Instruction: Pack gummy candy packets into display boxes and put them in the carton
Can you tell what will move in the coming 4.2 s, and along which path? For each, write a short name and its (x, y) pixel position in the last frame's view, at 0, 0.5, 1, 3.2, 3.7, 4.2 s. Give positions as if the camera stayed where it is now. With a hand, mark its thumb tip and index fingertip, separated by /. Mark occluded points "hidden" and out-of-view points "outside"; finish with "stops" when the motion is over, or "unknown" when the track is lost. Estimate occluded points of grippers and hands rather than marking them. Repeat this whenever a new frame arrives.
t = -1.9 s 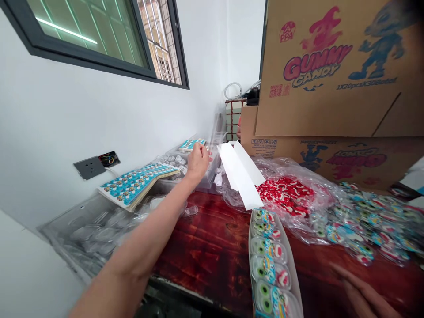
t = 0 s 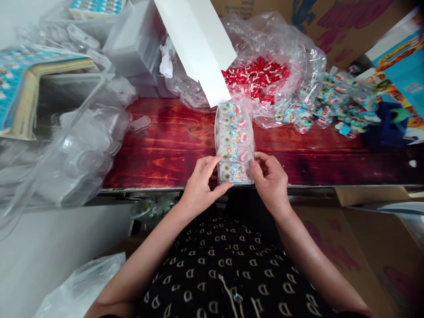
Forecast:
left hand: (230, 186)/(224, 158) (228, 185)/(231, 176) (228, 186)/(235, 179) unknown
right hand: (252, 164)/(251, 156) (249, 174)/(248, 160) (243, 184)/(238, 169) (419, 131)/(423, 130) (394, 138)/(392, 140) (388, 136)/(383, 147)

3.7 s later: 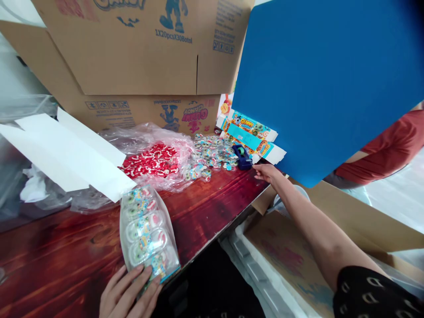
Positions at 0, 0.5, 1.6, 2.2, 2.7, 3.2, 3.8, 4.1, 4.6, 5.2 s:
display box of gummy candy packets: (148, 233) (148, 233) (148, 233) (148, 233) (148, 233) (149, 239) (155, 229) (154, 229) (128, 238) (124, 238)
clear plastic lid: (149, 230) (149, 230) (149, 230) (149, 230) (149, 230) (149, 234) (151, 230) (150, 230) (120, 241) (114, 244)
right hand: (252, 166)/(253, 167) (244, 172)/(247, 178) (155, 305)/(168, 308) (172, 283)/(189, 291) (160, 201)/(159, 202) (139, 191)/(145, 193) (153, 185)/(155, 186) (145, 187)/(145, 185) (148, 202)/(149, 199) (148, 206)/(150, 200)

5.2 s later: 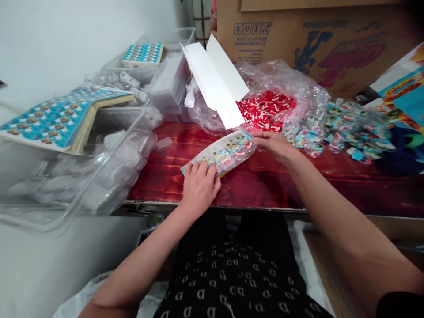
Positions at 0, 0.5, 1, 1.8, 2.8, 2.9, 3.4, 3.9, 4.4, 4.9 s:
left hand: (215, 176)/(214, 171) (218, 176)/(216, 170) (217, 175)/(218, 170) (223, 170)/(222, 160) (225, 171)/(224, 159) (227, 174)/(223, 161) (215, 178)/(214, 173) (216, 174)/(219, 166) (216, 172)/(213, 168) (213, 172)/(213, 169)
right hand: (250, 140)/(250, 137) (253, 138)/(253, 132) (254, 138)/(253, 134) (253, 140)/(252, 136) (237, 163)/(230, 161) (236, 162)/(230, 162) (235, 165)/(230, 163) (232, 163)/(226, 159) (221, 168)/(215, 165) (220, 167)/(214, 164)

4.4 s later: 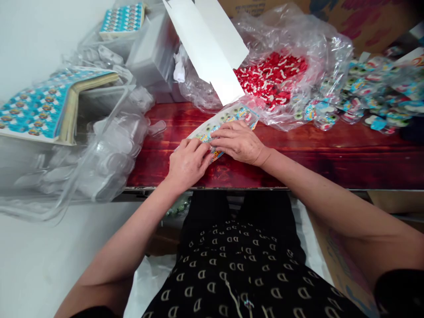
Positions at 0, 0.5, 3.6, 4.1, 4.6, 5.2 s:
left hand: (211, 154)/(209, 150) (209, 154)/(209, 151) (205, 154)/(221, 142) (204, 157)/(217, 145) (210, 153)/(212, 151) (207, 156)/(211, 145)
right hand: (217, 149)/(210, 146) (216, 149)/(209, 145) outside outside (395, 141)/(397, 144) (210, 149)/(219, 157)

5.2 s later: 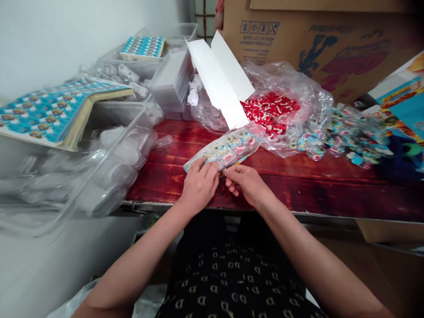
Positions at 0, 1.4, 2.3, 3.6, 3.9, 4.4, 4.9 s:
display box of gummy candy packets: (224, 152) (224, 152) (224, 152) (220, 157) (222, 171) stops
clear plastic lid: (224, 149) (224, 149) (224, 149) (220, 154) (222, 169) stops
left hand: (216, 174)/(221, 164) (219, 175)/(223, 166) (219, 175)/(224, 167) (208, 174)/(214, 168) (224, 181)/(223, 171) (236, 187)/(239, 178) (234, 183)/(239, 176)
right hand: (222, 169)/(229, 177) (222, 172)/(225, 178) (222, 174)/(232, 176) (246, 135)/(241, 133) (255, 155)/(251, 155) (262, 156)/(255, 155) (256, 188)/(247, 170)

